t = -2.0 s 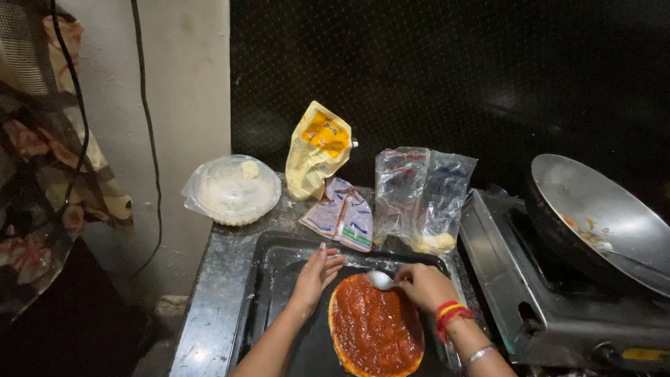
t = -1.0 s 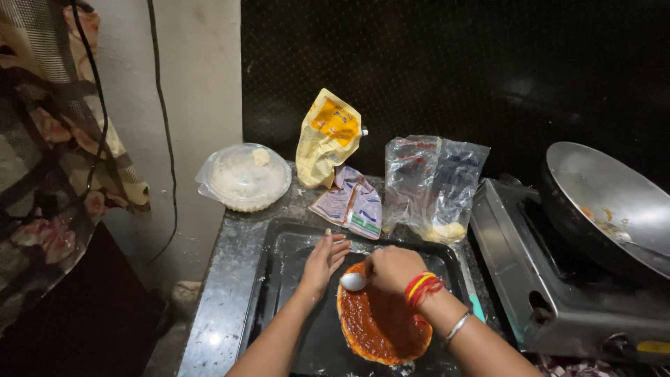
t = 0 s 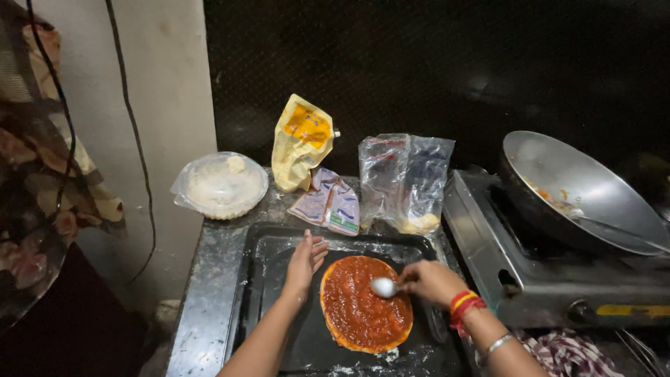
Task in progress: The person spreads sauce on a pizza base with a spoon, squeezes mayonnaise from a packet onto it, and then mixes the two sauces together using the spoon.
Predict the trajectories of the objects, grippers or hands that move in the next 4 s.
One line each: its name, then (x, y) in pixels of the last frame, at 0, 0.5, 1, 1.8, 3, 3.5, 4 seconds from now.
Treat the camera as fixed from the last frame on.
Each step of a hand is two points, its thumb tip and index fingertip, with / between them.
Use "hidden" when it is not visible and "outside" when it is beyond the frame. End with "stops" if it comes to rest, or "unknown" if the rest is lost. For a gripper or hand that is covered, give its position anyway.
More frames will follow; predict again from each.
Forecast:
metal spoon: (393, 287) (399, 303) (402, 307) stops
yellow mayonnaise pouch: (301, 142) (301, 142) (301, 142) (301, 142) (317, 145) (331, 123) (356, 93)
left hand: (305, 236)/(320, 238) (303, 219)/(328, 225) (315, 186)/(355, 194) (260, 131)/(289, 143) (307, 140)/(299, 138) (326, 114)/(317, 111) (346, 83)/(334, 81)
right hand: (403, 288)/(400, 283) (410, 302)/(410, 291) (383, 238)/(383, 232) (384, 255)/(384, 249) (369, 245)/(371, 243) (370, 248)/(376, 244) (381, 247)/(386, 243)

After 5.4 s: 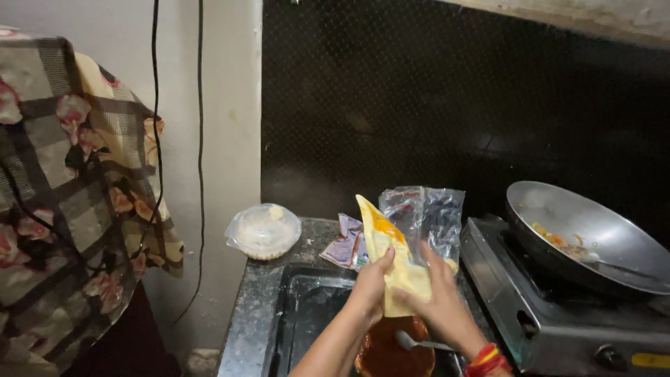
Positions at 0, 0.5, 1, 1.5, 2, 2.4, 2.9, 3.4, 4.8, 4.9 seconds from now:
yellow mayonnaise pouch: (396, 260) (407, 263) (437, 278) (430, 275) (432, 278) (424, 283) (419, 284) (422, 289) (407, 287) (407, 288)
left hand: (390, 248)/(406, 256) (429, 246)/(415, 250) (447, 270)/(429, 246) (451, 246)/(431, 240) (454, 236)/(436, 238) (451, 267)/(441, 258) (438, 256)/(440, 249) (443, 256)/(433, 252) (415, 269)/(394, 275) (417, 272)/(395, 275)
right hand: (397, 293)/(427, 244) (441, 304)/(424, 277) (470, 285)/(458, 264) (480, 258)/(463, 235) (469, 255)/(463, 242) (466, 254)/(457, 239) (439, 293)/(439, 252) (430, 277)/(430, 261) (414, 281)/(408, 269) (413, 285)/(406, 271)

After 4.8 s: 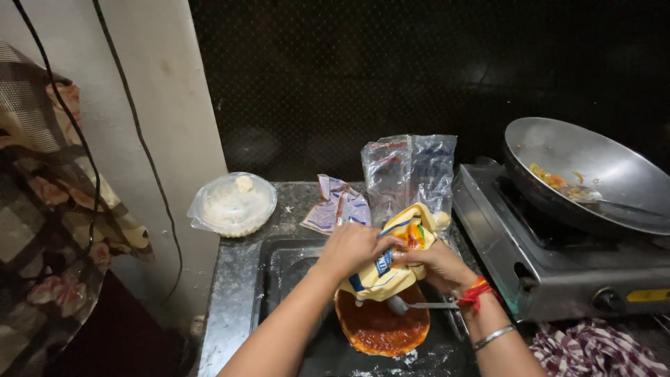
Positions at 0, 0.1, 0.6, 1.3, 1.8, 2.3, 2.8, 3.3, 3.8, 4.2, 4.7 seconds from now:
yellow mayonnaise pouch: (390, 260) (391, 261) (378, 254) (395, 233) (429, 239) (439, 251) (400, 254) (390, 284) (433, 297) (447, 296) (400, 270)
left hand: (398, 240)/(375, 247) (400, 243)/(377, 247) (380, 237)/(362, 241) (395, 219)/(378, 221) (431, 227)/(413, 228) (442, 238)/(423, 237) (400, 243)/(383, 246) (391, 274)/(370, 280) (438, 288)/(413, 295) (455, 285)/(430, 291) (404, 262)/(381, 272)
right hand: (397, 255)/(391, 239) (396, 259)/(389, 242) (386, 248)/(385, 234) (406, 226)/(410, 215) (442, 232)/(447, 222) (453, 241)/(458, 232) (414, 241)/(416, 231) (408, 265)/(407, 251) (451, 282)/(452, 265) (466, 279)/(469, 266) (416, 254)/(415, 242)

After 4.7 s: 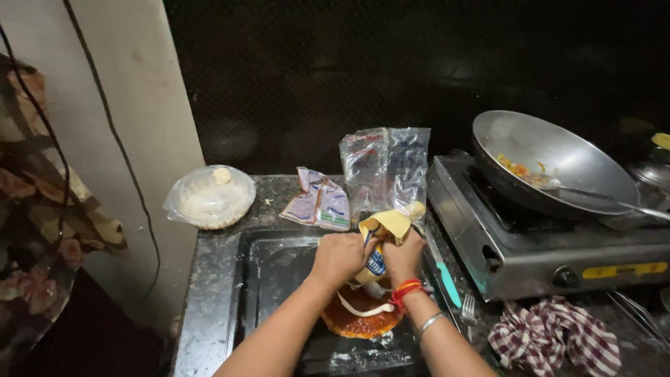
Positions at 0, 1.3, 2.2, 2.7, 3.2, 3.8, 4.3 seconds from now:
yellow mayonnaise pouch: (376, 249) (367, 233) (369, 232) (415, 246) (412, 248) (421, 232) (379, 164)
left hand: (378, 240)/(358, 252) (371, 223)/(347, 232) (367, 225)/(346, 232) (424, 235)/(398, 244) (418, 239)/(396, 250) (425, 228)/(394, 227) (346, 135)/(335, 145)
right hand: (390, 234)/(390, 224) (384, 221)/(384, 208) (383, 223)/(387, 213) (434, 235)/(438, 223) (427, 236)/(428, 223) (442, 221)/(450, 210) (406, 160)/(398, 168)

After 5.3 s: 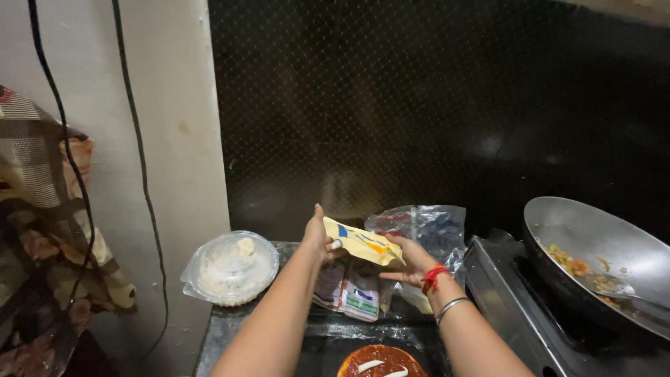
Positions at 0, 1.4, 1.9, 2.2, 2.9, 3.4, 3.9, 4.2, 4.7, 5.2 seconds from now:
yellow mayonnaise pouch: (362, 243) (326, 262) (314, 272) stops
left hand: (318, 207)/(337, 224) (338, 256)/(327, 258) (334, 325)/(326, 319) (325, 362)/(320, 357) outside outside outside stops
right hand: (390, 235)/(379, 241) (426, 353)/(420, 341) outside outside outside outside outside outside outside/(384, 369) outside/(399, 375)

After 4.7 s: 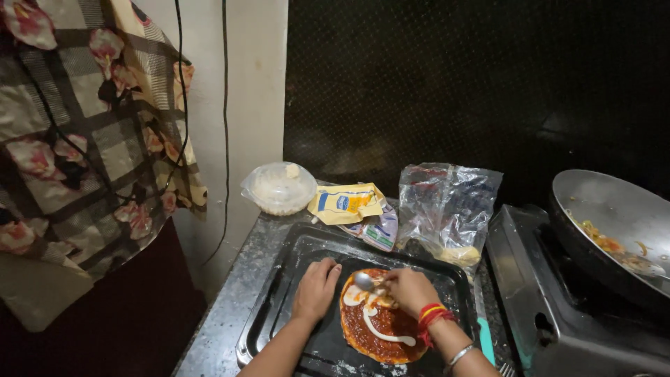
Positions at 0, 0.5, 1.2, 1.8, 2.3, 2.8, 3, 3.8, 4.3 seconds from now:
metal spoon: (375, 282) (390, 285) (375, 291) (403, 288) (395, 292) (396, 308) (394, 326) (411, 300) (409, 299)
right hand: (388, 284)/(387, 279) (407, 291)/(396, 278) (391, 286)/(388, 285) (416, 288)/(414, 288) (410, 292)/(407, 290) (414, 308)/(407, 302) (411, 320)/(405, 317) (427, 302)/(421, 296) (427, 297)/(425, 293)

